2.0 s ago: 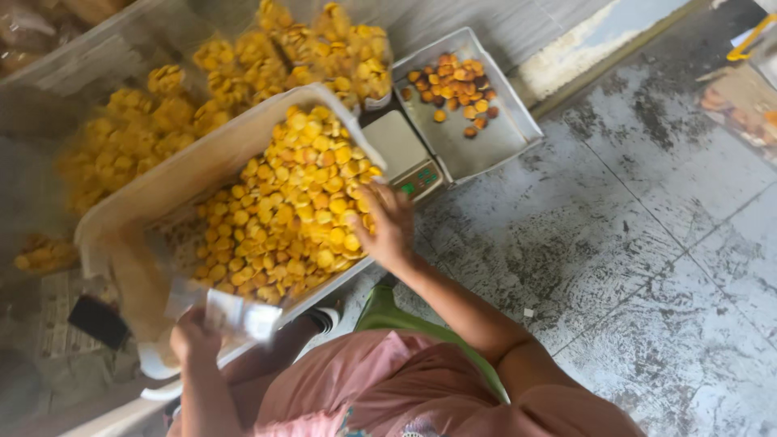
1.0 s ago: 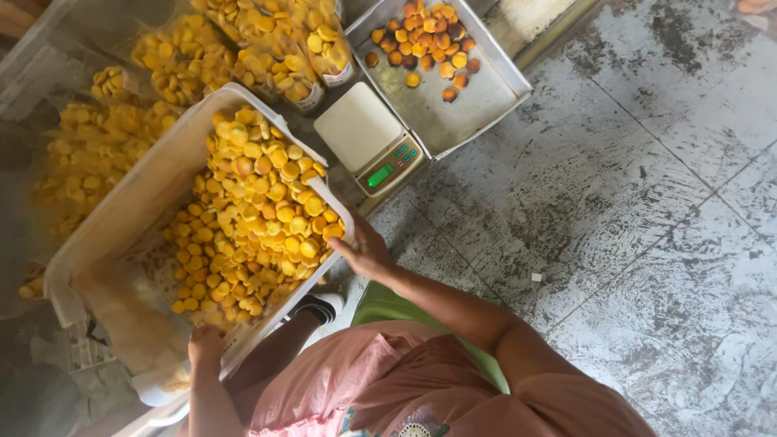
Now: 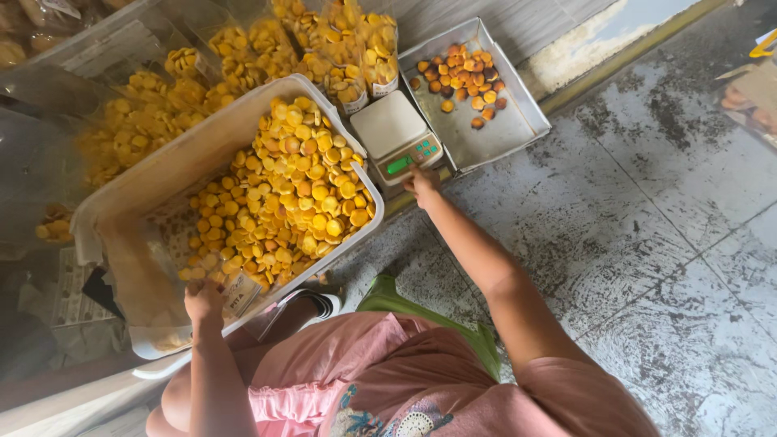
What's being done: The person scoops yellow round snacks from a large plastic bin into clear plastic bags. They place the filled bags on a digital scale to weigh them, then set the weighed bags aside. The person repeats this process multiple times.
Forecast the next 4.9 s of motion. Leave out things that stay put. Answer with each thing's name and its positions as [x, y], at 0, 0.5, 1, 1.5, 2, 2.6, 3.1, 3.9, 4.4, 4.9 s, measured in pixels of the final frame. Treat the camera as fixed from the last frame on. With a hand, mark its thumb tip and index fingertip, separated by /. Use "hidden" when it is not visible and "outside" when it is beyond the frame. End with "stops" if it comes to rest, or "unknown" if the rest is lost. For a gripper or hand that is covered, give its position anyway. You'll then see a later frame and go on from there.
clear plastic bag with white label: [228, 289] [228, 289] [219, 291] [217, 278] [202, 254] [218, 246] [236, 247] [252, 236] [248, 244] [221, 215]
pen: hidden hidden hidden hidden [463, 205] [430, 164] hidden hidden hidden hidden
left hand: [211, 273]/[215, 274] [213, 275]/[213, 274] [191, 283]/[188, 283] [184, 281]/[161, 279] [184, 261]/[169, 263] [199, 252]/[178, 244] [210, 250]/[205, 246] [229, 219]/[226, 215] [216, 226]/[187, 220] [226, 230]/[220, 223]
right hand: [406, 153]/[403, 162] [390, 188]/[390, 187] [367, 184]/[370, 181] [382, 179]/[385, 177] [453, 209]/[458, 211] [408, 167]/[423, 168] [361, 161]/[365, 171] [239, 211]/[238, 213] [238, 223]/[235, 223] [241, 210]/[237, 203]

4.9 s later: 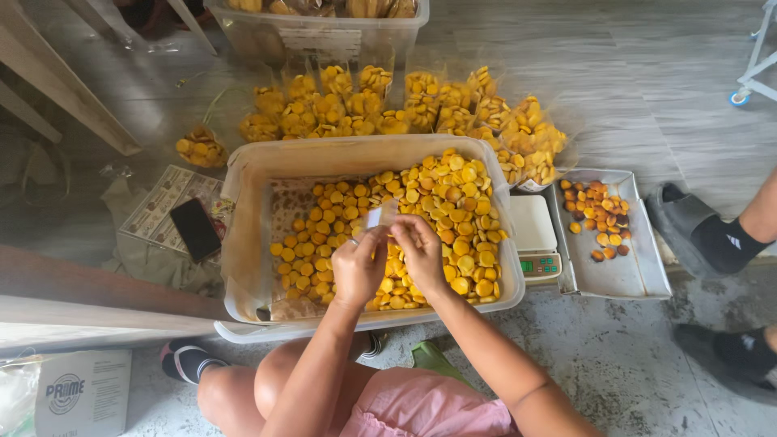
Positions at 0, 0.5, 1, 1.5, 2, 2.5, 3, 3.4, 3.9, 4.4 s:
clear plastic bag with white label: [381, 223] [375, 223] [374, 226] [392, 241] [398, 249] [386, 261] [384, 267] [382, 274] stops
left hand: [381, 238]/[385, 231] [392, 240]/[394, 231] [389, 233]/[386, 231] [383, 241]/[388, 237] [388, 236]/[381, 229] [377, 235]/[385, 235] [389, 241]/[388, 243] [390, 244]/[390, 248] stops
right hand: [396, 226]/[393, 219] [411, 222]/[404, 225] [399, 239]/[394, 235] [410, 234]/[409, 223] [407, 230]/[411, 228] [397, 242]/[400, 244] [391, 256]/[393, 253] [397, 256]/[397, 251] stops

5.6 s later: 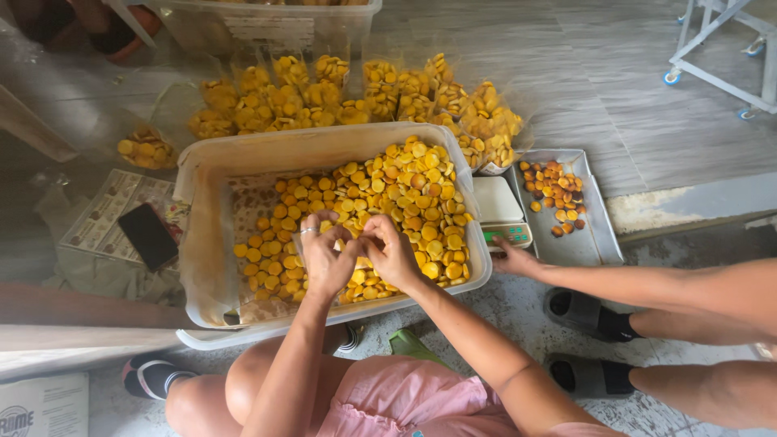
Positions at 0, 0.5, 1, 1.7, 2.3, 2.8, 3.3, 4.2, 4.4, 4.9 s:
clear plastic bag with white label: [352, 255] [361, 235] [361, 218] [361, 233] [385, 258] [386, 258] [364, 236] [296, 206] [269, 204] [294, 218]
left hand: [352, 243]/[348, 244] [353, 244]/[361, 236] [340, 234]/[347, 216] [388, 272]/[404, 230] [364, 267]/[375, 229] [373, 256]/[370, 224] [309, 223]/[323, 206] [247, 212]/[284, 197] [228, 214]/[259, 191] [240, 214]/[278, 194]
right hand: [363, 239]/[366, 232] [374, 232]/[361, 234] [390, 217]/[380, 216] [348, 238]/[338, 229] [354, 276]/[350, 276] [353, 259]/[346, 259] [362, 246]/[348, 236] [334, 252]/[333, 225] [364, 237]/[356, 215] [369, 235]/[360, 206]

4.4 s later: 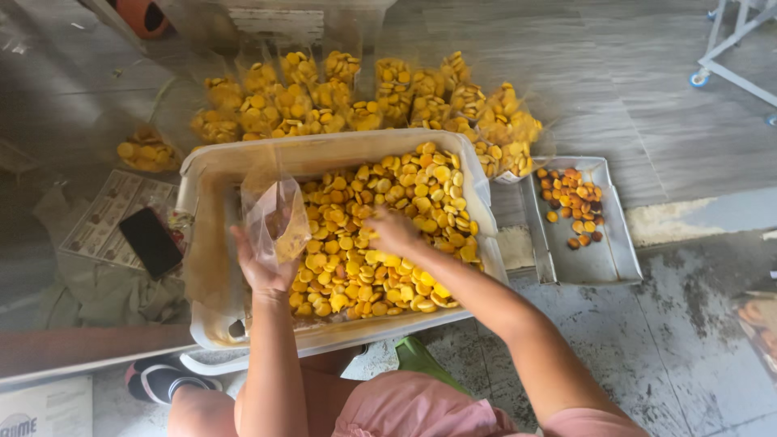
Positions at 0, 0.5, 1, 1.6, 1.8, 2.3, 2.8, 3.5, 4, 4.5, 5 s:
clear plastic bag with white label: [276, 216] [301, 231] [306, 225] [327, 221] [333, 224] [344, 225] [310, 213] [309, 219] [320, 223] [332, 225] [347, 225]
handful of yellow round snacks: hidden hidden hidden [361, 179] [354, 192] [341, 237] [312, 235] [311, 236] [314, 241] [325, 245] [337, 248]
handful of yellow round snacks: hidden hidden hidden hidden hidden hidden hidden hidden [390, 201] [361, 177] [379, 172]
left hand: [233, 228]/[265, 202] [246, 229]/[285, 204] [256, 223]/[301, 211] [272, 223]/[316, 218] [277, 218]/[325, 219] [293, 210]/[338, 204] [261, 220]/[299, 200] [264, 223]/[296, 206] [269, 227]/[303, 210] [280, 224]/[320, 209] [294, 217]/[338, 210]
right hand: [372, 243]/[365, 221] [377, 241]/[368, 211] [375, 244]/[360, 229] [356, 194]/[340, 176] [362, 216]/[342, 194] [358, 233]/[336, 215] [409, 180]/[426, 152] [372, 219]/[371, 194] [382, 214]/[376, 189] [350, 190]/[334, 168] [369, 182]/[348, 171]

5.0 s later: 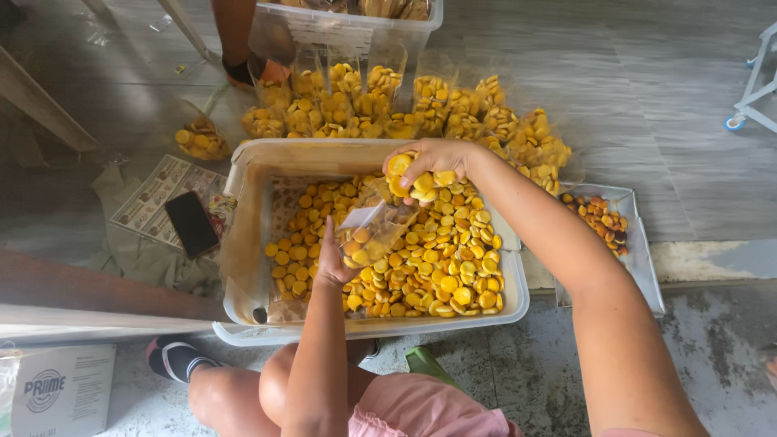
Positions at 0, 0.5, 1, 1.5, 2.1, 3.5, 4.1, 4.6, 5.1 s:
clear plastic bag with white label: [375, 227] [388, 232] [388, 228] [391, 238] [392, 241] [362, 221] [397, 241] [382, 227] [350, 213]
handful of yellow round snacks: [415, 177] [406, 224] [379, 233] hidden hidden hidden hidden hidden hidden
left hand: [327, 213]/[368, 212] [346, 210]/[384, 215] [349, 211]/[388, 216] [360, 214]/[396, 224] [366, 209]/[400, 219] [329, 213]/[363, 213] [353, 217]/[391, 219] [341, 208]/[379, 206] [312, 213]/[347, 201]
right hand: [405, 185]/[386, 173] [395, 225]/[381, 222] [377, 220]/[361, 221] [391, 246]/[408, 246] [406, 265]/[389, 250] [532, 270]/[518, 255] [389, 260]/[401, 259] [394, 232]/[378, 224] [438, 296]/[414, 247]

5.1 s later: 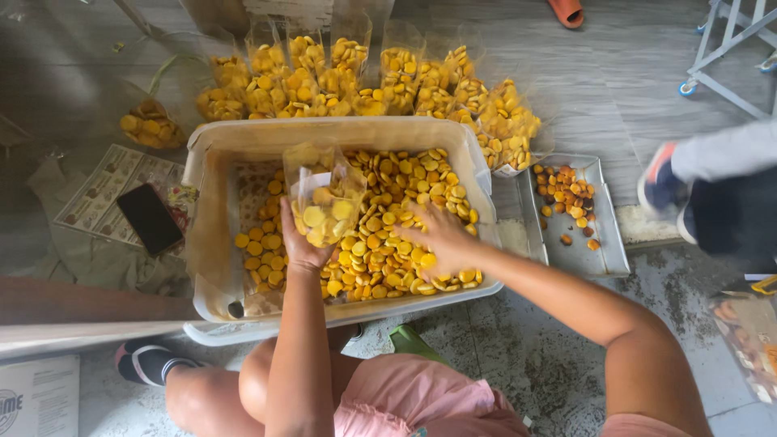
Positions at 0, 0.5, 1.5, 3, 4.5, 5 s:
clear plastic bag with white label: [323, 197] [311, 208] [341, 210] outside outside outside
left hand: [282, 199]/[319, 184] [281, 207]/[313, 196] [304, 209]/[340, 198] outside outside outside
right hand: [419, 275]/[391, 228] [385, 225]/[369, 205] [381, 156]/[360, 145] outside outside outside

